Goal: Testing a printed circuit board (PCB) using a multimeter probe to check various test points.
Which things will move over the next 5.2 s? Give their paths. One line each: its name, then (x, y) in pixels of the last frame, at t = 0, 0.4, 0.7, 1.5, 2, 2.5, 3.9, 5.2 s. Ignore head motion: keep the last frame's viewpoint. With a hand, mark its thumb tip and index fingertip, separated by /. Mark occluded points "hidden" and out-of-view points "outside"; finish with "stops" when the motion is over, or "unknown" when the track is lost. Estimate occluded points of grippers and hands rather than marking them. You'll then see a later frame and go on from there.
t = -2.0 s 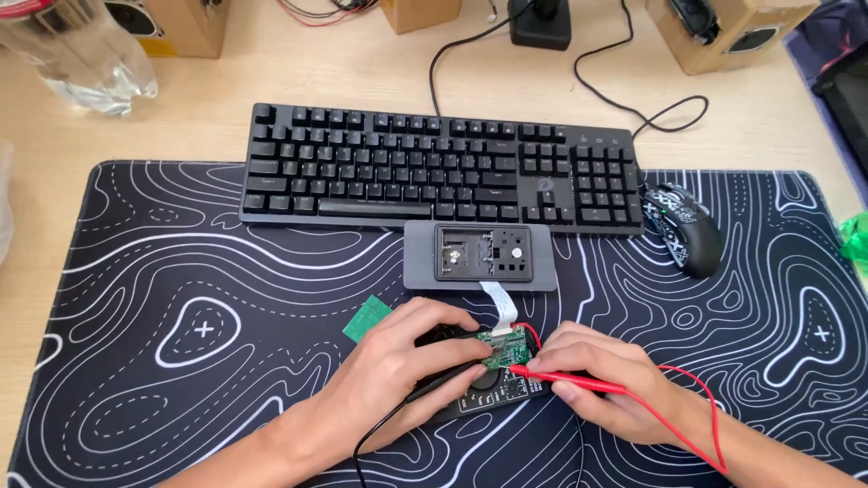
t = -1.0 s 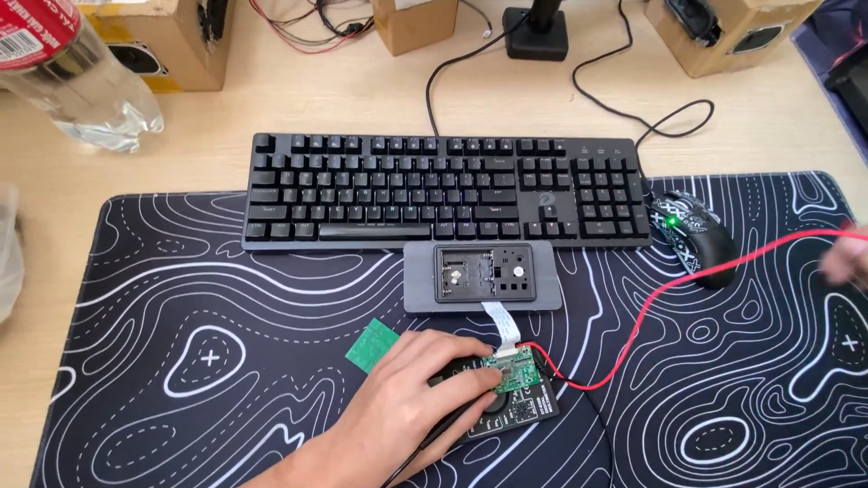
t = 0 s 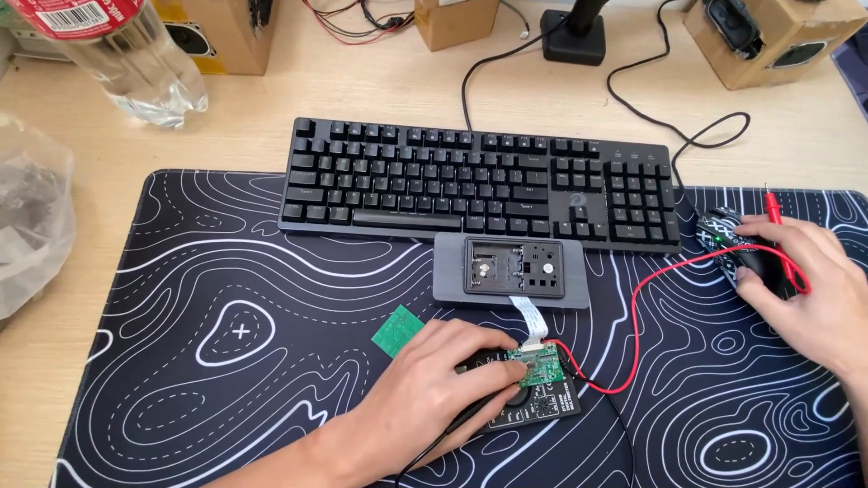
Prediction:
red multimeter probe: (779, 233) (777, 232) (777, 231) (746, 319) (624, 373) (630, 371) (598, 400) (592, 412)
black multimeter probe: (469, 412) (470, 413) (468, 415) (471, 414) (473, 409) (472, 390) (469, 408) (471, 408)
black patterned computer mouse: (740, 252) (739, 253) (733, 251) (715, 271) stops
right hand: (743, 273)/(740, 230) (740, 274)/(741, 231) (731, 272)/(736, 226) (726, 325)/(708, 329) (612, 381)/(587, 365) (619, 378)/(592, 368) (589, 410)/(564, 381) (594, 426)/(571, 396)

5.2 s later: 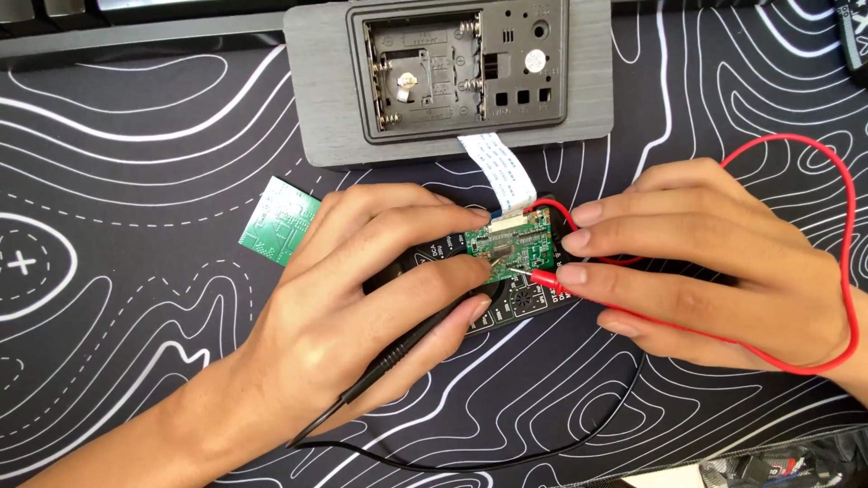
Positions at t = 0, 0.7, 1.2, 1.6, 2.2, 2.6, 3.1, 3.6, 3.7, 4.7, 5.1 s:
red multimeter probe: (604, 298) (658, 278) (657, 274) (652, 290) (656, 295) (655, 296) (667, 292) (657, 298) (648, 306) (659, 294) (657, 305)
black multimeter probe: (404, 347) (400, 356) (398, 360) (398, 361) (409, 370) (409, 373) (413, 372) (413, 371) (412, 371) (406, 363) (413, 384)
green circuit board with ribbon connector: (511, 245) (518, 242) (516, 241) (516, 244) (522, 242) (520, 240) (521, 240) (519, 239) (519, 241) (524, 250) (528, 251)
left hand: (483, 297)/(481, 272) (480, 297)/(485, 270) (482, 299)/(487, 273) (481, 302)/(486, 279) (493, 297)/(488, 282) (495, 293)/(487, 282) (497, 293)/(493, 278) (500, 287)/(492, 275) (500, 286)/(493, 276) (495, 305)/(493, 287) (502, 309)/(502, 283)
right hand: (604, 314)/(572, 278) (640, 292)/(599, 250) (638, 281)/(605, 252) (624, 291)/(594, 257) (628, 289)/(592, 264) (621, 296)/(591, 269) (624, 286)/(597, 271) (622, 290)/(592, 272) (617, 295)/(587, 277) (622, 296)/(596, 266) (623, 310)/(588, 279)

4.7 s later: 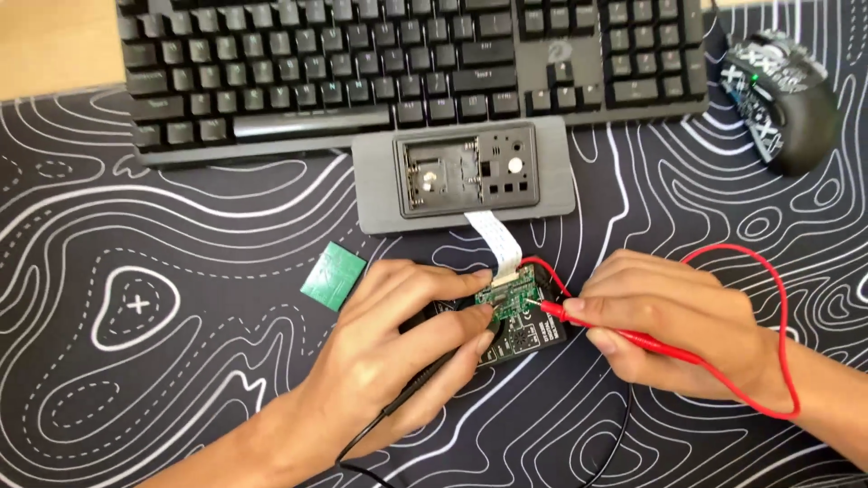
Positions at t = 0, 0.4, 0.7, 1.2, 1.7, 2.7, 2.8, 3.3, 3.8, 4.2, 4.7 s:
red multimeter probe: (617, 332) (612, 338) (595, 336) (602, 320) (580, 326) (606, 310) (605, 310) (620, 294) (608, 309) (605, 298) (620, 288)
black multimeter probe: (420, 380) (425, 396) (431, 382) (435, 380) (442, 371) (411, 395) (411, 396) (411, 400) (412, 396) (413, 391) (425, 367)
right hand: (590, 334)/(569, 311) (587, 342)/(560, 319) (562, 340)/(546, 321) (586, 323)/(559, 306) (563, 331)/(546, 313) (582, 309)/(563, 294) (580, 309)/(562, 295) (593, 294)/(559, 281) (581, 307)/(545, 288) (581, 291)/(528, 272) (601, 294)/(535, 210)

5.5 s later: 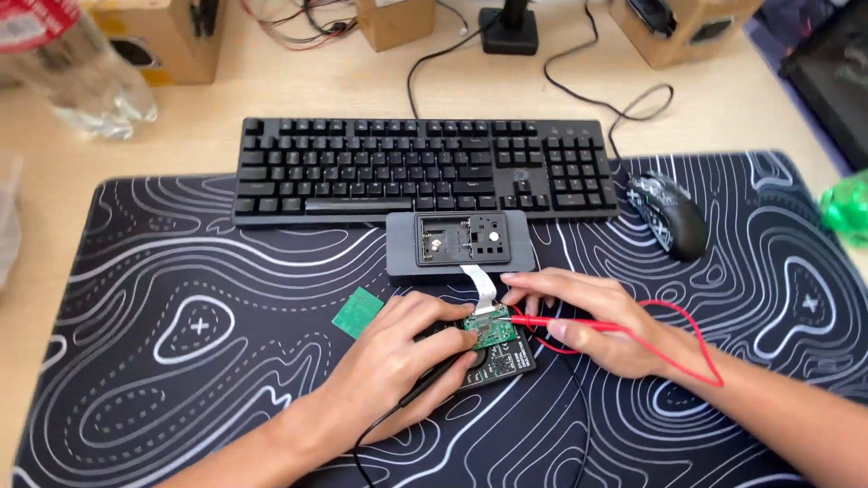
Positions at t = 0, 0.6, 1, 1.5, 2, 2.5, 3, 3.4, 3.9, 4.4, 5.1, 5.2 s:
right hand: (549, 324)/(508, 280) (551, 330)/(513, 294) (549, 330)/(513, 294) (539, 334)/(524, 319) (539, 336)/(521, 320) (535, 337)/(517, 320) (536, 331)/(523, 319) (533, 338)/(519, 320) (531, 329)/(520, 316) (520, 337)/(513, 318) (521, 332)/(511, 325) (523, 332)/(511, 325)

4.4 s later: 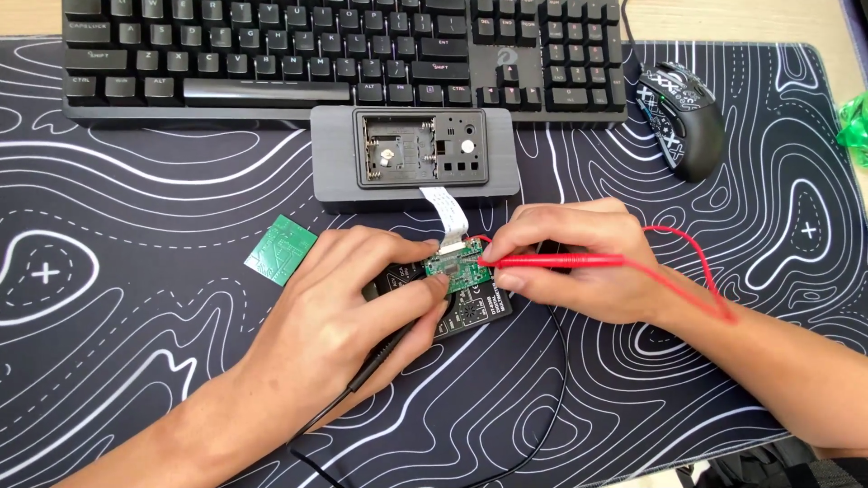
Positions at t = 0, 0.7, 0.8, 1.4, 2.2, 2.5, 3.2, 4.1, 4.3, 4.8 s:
red multimeter probe: (549, 260) (551, 268) (550, 268) (552, 267) (555, 265) (552, 262) (553, 242) (560, 253) (575, 245) (571, 236)
black multimeter probe: (382, 352) (387, 345) (388, 343) (385, 342) (383, 348) (383, 346) (391, 335) (380, 346) (387, 344) (399, 334)
left hand: (442, 302)/(440, 291) (444, 309)/(446, 293) (442, 307)/(448, 291) (444, 310)/(448, 291) (441, 308)/(449, 290) (437, 312)/(445, 290) (433, 301)/(435, 298) (437, 295)/(438, 285) (432, 294)/(432, 297) (430, 286)/(428, 299)
right hand: (496, 280)/(489, 257) (498, 276)/(486, 267) (501, 276)/(486, 267) (506, 278)/(490, 266) (508, 273)/(493, 267) (507, 273)/(493, 267) (518, 264)/(505, 255) (519, 281)/(499, 255) (535, 268)/(514, 244) (558, 248)/(538, 231)

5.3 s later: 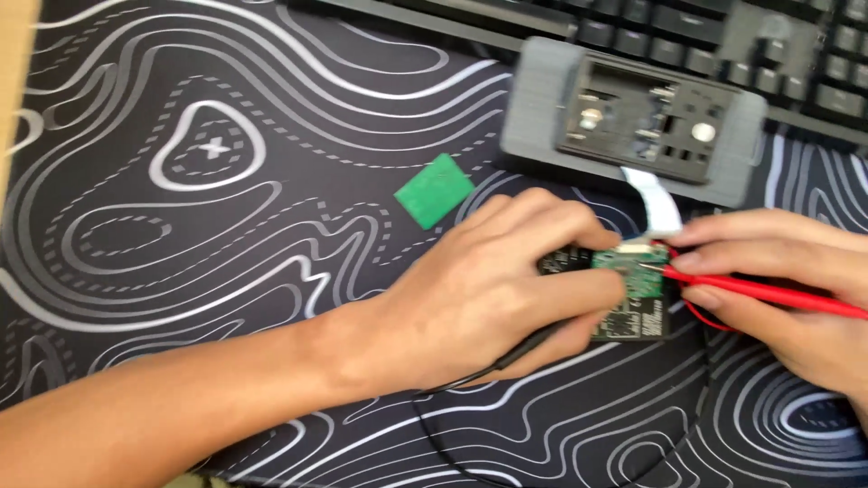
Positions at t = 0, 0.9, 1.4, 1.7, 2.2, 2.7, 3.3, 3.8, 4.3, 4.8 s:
left hand: (584, 290)/(589, 314) (611, 302)/(602, 304) (610, 304)/(610, 297) (609, 305)/(607, 298) (610, 304)/(608, 297) (607, 304)/(603, 297) (608, 310)/(617, 290) stops
right hand: (693, 293)/(680, 262) (674, 299)/(662, 270) (676, 296)/(663, 264) (696, 290)/(677, 264) (684, 292)/(670, 262) (676, 293)/(665, 268) stops

